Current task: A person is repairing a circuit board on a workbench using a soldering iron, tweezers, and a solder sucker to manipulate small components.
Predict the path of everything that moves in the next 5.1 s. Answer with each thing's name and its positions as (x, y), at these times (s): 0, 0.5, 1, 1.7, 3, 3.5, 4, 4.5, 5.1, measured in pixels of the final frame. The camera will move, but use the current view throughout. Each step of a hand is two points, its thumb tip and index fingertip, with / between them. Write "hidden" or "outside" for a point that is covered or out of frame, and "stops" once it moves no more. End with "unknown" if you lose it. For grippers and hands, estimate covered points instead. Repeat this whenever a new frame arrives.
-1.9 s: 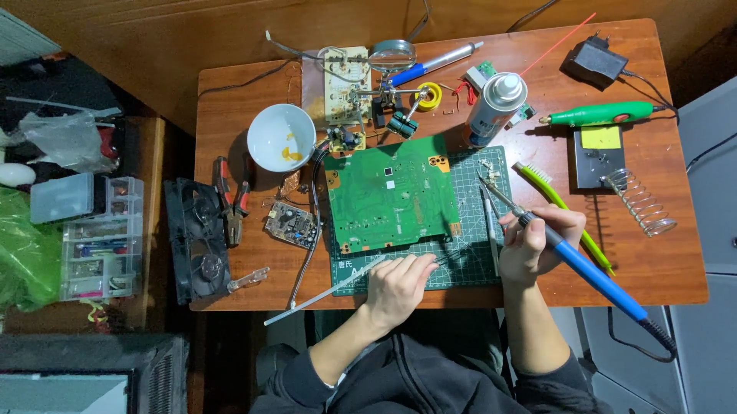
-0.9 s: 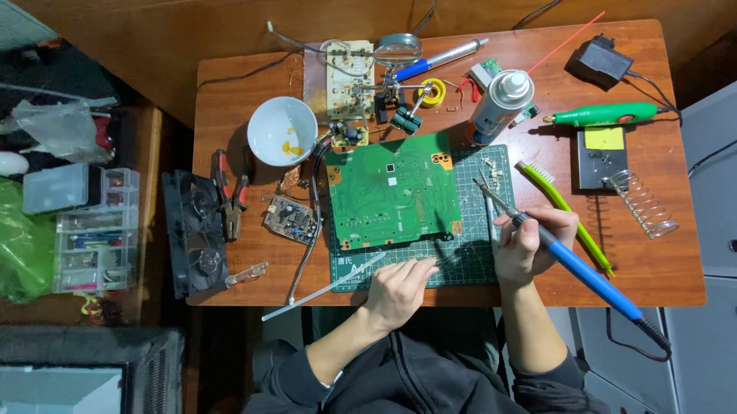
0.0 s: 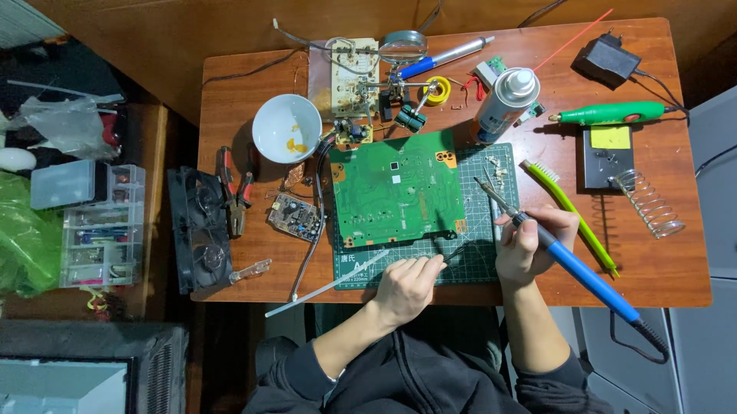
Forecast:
blue soldering iron: (571, 259) (570, 261) (573, 266) (571, 268) (510, 232) (517, 233) (517, 231) (524, 232) (540, 234)
black tweezers: (451, 255) (429, 237) (447, 259) (439, 261) (406, 186) (411, 180) (405, 171) (405, 170) (396, 178)
large green circuit board: (397, 189) (397, 189) (397, 189) (397, 189) (397, 189) (397, 189) (397, 187) (398, 195) (390, 206)
left hand: (442, 266)/(442, 261) (422, 249)/(422, 243) (438, 267)/(439, 263) (433, 269)/(435, 263) (400, 195)/(396, 195) (404, 189)/(400, 188) (394, 179)/(387, 181) (395, 180)/(385, 183) (386, 190)/(377, 190)
right hand: (533, 219)/(530, 212) (531, 221)/(529, 216) (542, 225)/(543, 219) (538, 226)/(537, 220) (474, 199)/(475, 189) (484, 200)/(486, 188) (482, 199)/(484, 186) (489, 197)/(490, 186) (510, 199)/(513, 185)

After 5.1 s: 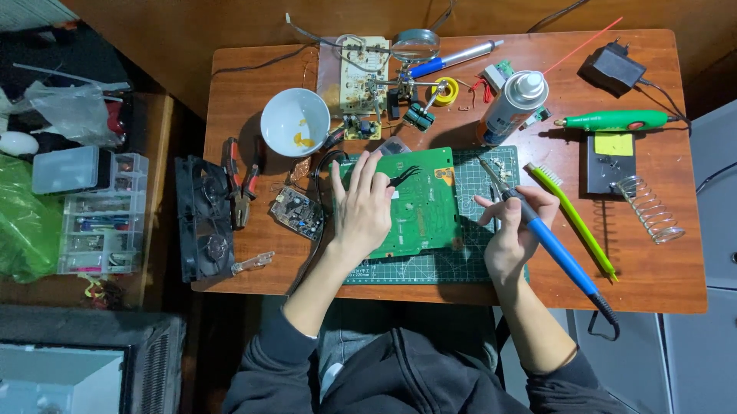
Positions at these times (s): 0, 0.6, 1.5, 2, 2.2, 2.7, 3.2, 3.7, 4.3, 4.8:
blue soldering iron: (545, 235) (554, 232) (552, 234) (551, 235) (550, 235) (549, 235) (543, 235) (532, 237) (524, 236) (531, 235)
black tweezers: (403, 176) (411, 161) (407, 150) (401, 143) (400, 143) (401, 144) (401, 150) (394, 219) (375, 233) (378, 210)
large green circuit board: (396, 204) (394, 204) (397, 218) (393, 213) (393, 213) (395, 218) (395, 219) (396, 218) (395, 219) (400, 209)
left hand: (393, 187)/(383, 187) (402, 170)/(393, 171) (398, 163)/(389, 167) (390, 159)/(384, 161) (391, 157)/(384, 160) (392, 159)/(386, 160) (392, 164)/(382, 164) (389, 227)/(384, 226) (368, 246)/(366, 248) (372, 223)/(371, 229)
right hand: (517, 200)/(520, 186) (532, 201)/(534, 188) (526, 199)/(527, 187) (525, 199)/(526, 188) (526, 199)/(527, 187) (525, 201)/(526, 188) (513, 201)/(514, 187) (499, 205)/(500, 190) (487, 206)/(488, 192) (497, 200)/(499, 188)

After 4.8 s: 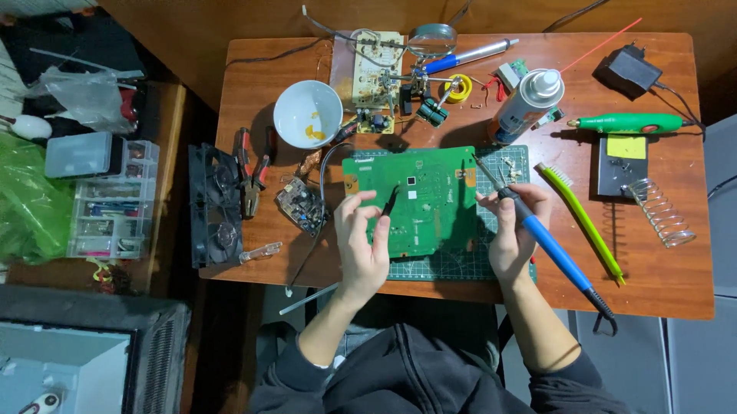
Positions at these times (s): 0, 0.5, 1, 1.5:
black tweezers: (389, 204) (410, 183) (423, 177) (420, 179)
left hand: (383, 216)/(381, 222) (403, 194)/(398, 199) (409, 188)/(406, 185) (404, 187)/(403, 185)
right hand: (508, 198)/(511, 186) (505, 194)/(506, 183) (510, 206)/(510, 199) (502, 200)/(500, 200)

